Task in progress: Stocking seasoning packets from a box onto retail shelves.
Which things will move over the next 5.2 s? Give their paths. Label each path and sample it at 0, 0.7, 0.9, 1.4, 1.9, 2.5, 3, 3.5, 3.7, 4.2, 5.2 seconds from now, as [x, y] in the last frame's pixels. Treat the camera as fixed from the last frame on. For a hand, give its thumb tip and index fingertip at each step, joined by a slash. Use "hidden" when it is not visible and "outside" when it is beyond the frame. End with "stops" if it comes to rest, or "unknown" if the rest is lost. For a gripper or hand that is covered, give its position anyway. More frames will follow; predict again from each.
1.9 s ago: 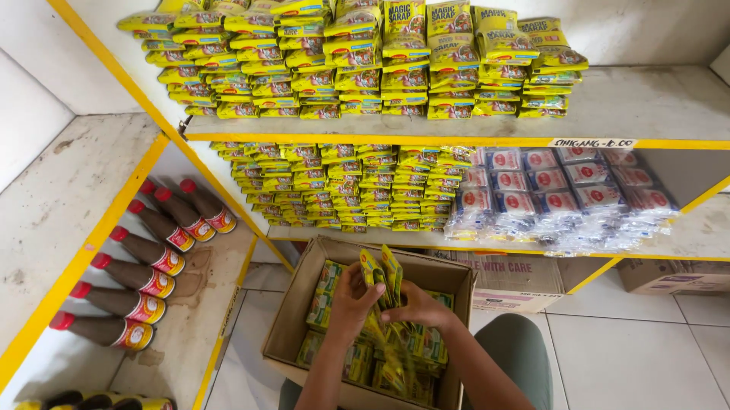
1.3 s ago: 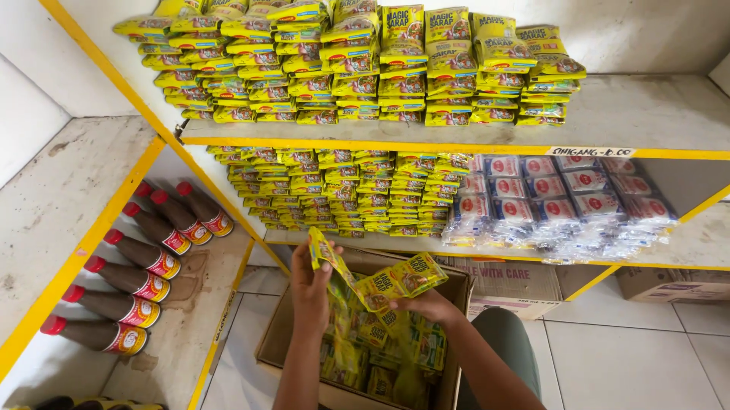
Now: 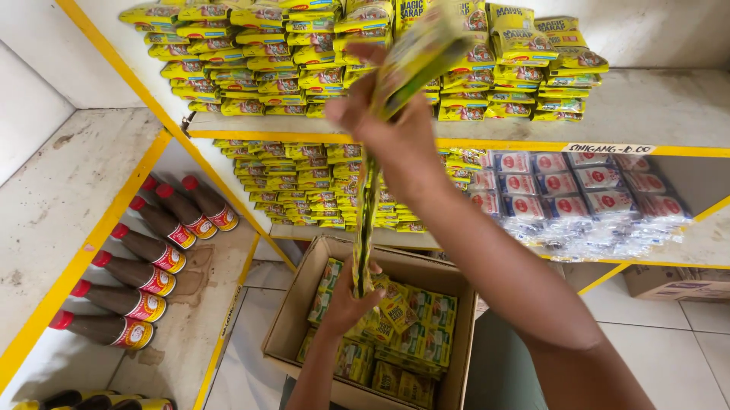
long yellow Magic Sarap sachet strip: [370, 188] [395, 188] [370, 184] [445, 269] [432, 284] [339, 249] [364, 270] [398, 267] [374, 266] [348, 263] [401, 284]
left hand: [382, 292]/[370, 251] [361, 301]/[383, 283] [345, 288]/[379, 270] [302, 260]/[314, 245] [267, 255]/[272, 231] [309, 216]/[291, 184] [316, 261]/[325, 247] [330, 292]/[314, 277] [400, 317]/[372, 254] [350, 265]/[352, 224] [373, 286]/[400, 283]
right hand: [327, 108]/[350, 51] outside outside [569, 200]/[565, 164] [565, 255]/[544, 206] [421, 316]/[434, 275] [377, 294]/[391, 244] [382, 267]/[395, 210] [352, 274]/[360, 211] [384, 333]/[395, 247] [390, 305]/[411, 254]

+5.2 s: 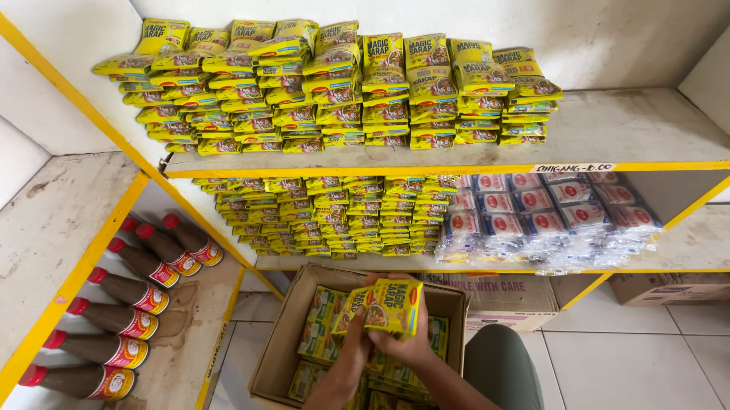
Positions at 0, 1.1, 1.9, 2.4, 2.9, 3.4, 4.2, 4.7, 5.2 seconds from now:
long yellow Magic Sarap sachet strip: [384, 307] [401, 288] [402, 308] [394, 341] [401, 336] [414, 342] [415, 329] [415, 323] [426, 124]
left hand: [357, 311]/[385, 306] [421, 347]/[397, 324] [395, 330]/[362, 286] [390, 332]/[372, 307] [396, 332]/[362, 286] [415, 348]/[386, 298] [411, 302]/[397, 285] [403, 287]/[388, 270] [426, 67]/[408, 60]
right hand: [372, 331]/[390, 278] [416, 248]/[422, 238] [409, 292]/[413, 258] [415, 340]/[408, 313] [405, 372]/[407, 324] [421, 350]/[419, 340] [424, 338]/[415, 331] [423, 338]/[422, 316] [448, 147]/[438, 130]

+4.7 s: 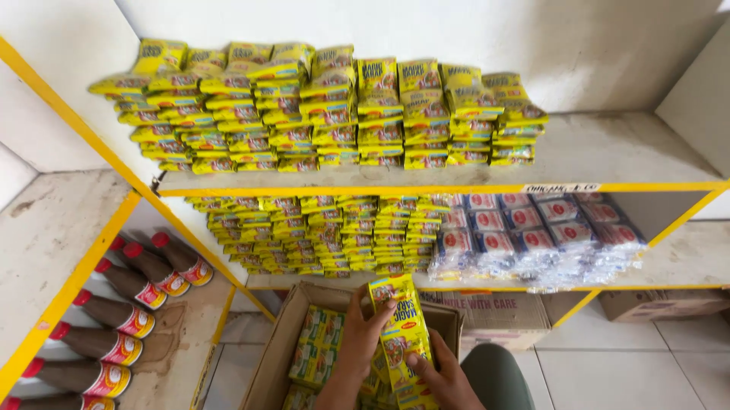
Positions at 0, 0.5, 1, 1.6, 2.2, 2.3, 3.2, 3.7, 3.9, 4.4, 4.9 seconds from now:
long yellow Magic Sarap sachet strip: [403, 339] [413, 144] [386, 53] [384, 49] [386, 61] [383, 65] stops
left hand: [391, 304]/[376, 286] [411, 91]/[395, 83] [385, 24]/[358, 16] [415, 77]/[396, 73] [379, 106]/[389, 81] [379, 115]/[390, 89] [376, 101]/[387, 76] [386, 116]/[385, 82] [374, 114]/[385, 77] [373, 110]/[379, 69] [378, 128]/[377, 80]
right hand: [410, 355]/[410, 332] [434, 166]/[425, 149] [398, 63]/[395, 77] [396, 69]/[402, 71] [386, 44]/[384, 21] [387, 47]/[388, 33] [377, 41]/[401, 20] [379, 49]/[374, 38] [380, 49]/[376, 46] [404, 24]/[416, 5] [385, 38]/[385, 21]

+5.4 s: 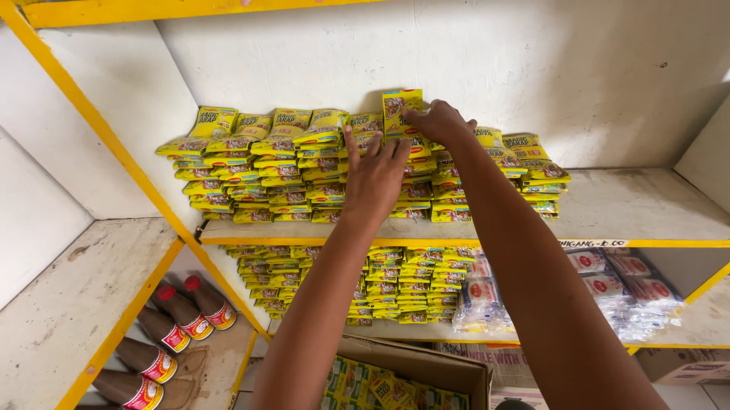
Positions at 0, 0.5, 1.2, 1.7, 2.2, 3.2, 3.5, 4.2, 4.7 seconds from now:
folded yellow Magic Sarap sachet bundle: [391, 391] [391, 391] [391, 391] [391, 391] [391, 391] [403, 406] [399, 407] [395, 395] [406, 390]
left hand: [397, 164]/[404, 140] [397, 156]/[402, 136] [392, 166]/[403, 133] [396, 191]/[373, 131] [340, 388]/[350, 379] outside outside outside/[385, 407] outside/[375, 389]
right hand: [402, 113]/[429, 115] [402, 110]/[429, 102] [404, 106]/[402, 103] [428, 83]/[424, 74] [436, 364]/[421, 356] outside outside [405, 394]/[404, 389] [416, 393]/[420, 370]

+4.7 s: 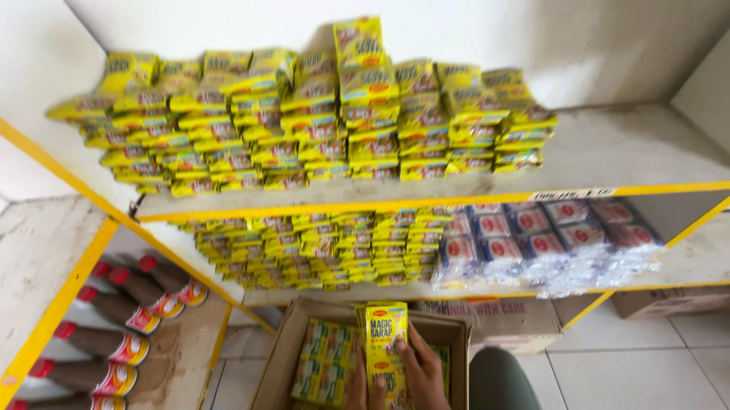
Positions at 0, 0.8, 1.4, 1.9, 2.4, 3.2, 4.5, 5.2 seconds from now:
folded yellow Magic Sarap sachet bundle: [387, 353] [469, 69] [433, 50] [434, 54] [436, 56] hidden hidden hidden
left hand: [379, 365]/[361, 340] [431, 137]/[413, 114] [459, 131]/[432, 93] [454, 143]/[445, 105] [460, 149]/[444, 110] [388, 392]/[384, 394] [333, 371]/[338, 366] [337, 368]/[343, 366]
right hand: [401, 344]/[404, 321] [482, 41]/[466, 47] [434, 33]/[427, 40] [445, 29]/[448, 42] [454, 31]/[443, 36] [401, 393]/[399, 397] outside outside

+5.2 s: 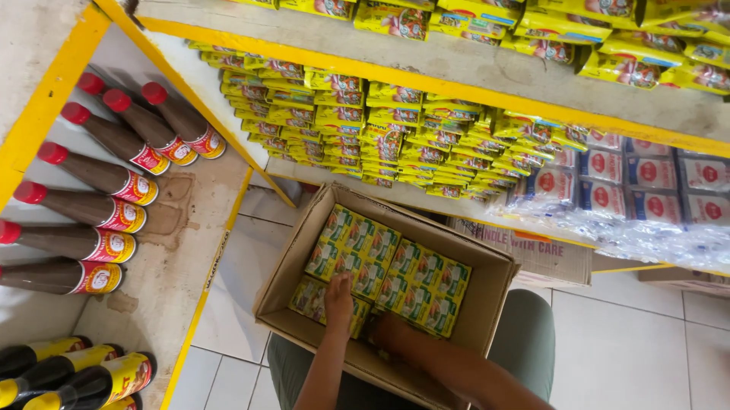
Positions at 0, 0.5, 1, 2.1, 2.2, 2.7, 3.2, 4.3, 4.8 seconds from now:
folded yellow Magic Sarap sachet bundle: [379, 341] [387, 307] [384, 289] [402, 281] [405, 275] [238, 123] outside outside hidden
left hand: [345, 274]/[349, 270] [376, 279]/[372, 271] [373, 280]/[374, 273] [383, 279]/[380, 260] [383, 284]/[367, 257] [240, 222]/[210, 157] outside outside [263, 212]/[265, 182]
right hand: [384, 342]/[376, 332] [403, 306]/[388, 269] [407, 274]/[407, 254] [427, 308]/[429, 276] [424, 304]/[428, 271] [313, 165]/[326, 99] outside outside [317, 172]/[298, 157]

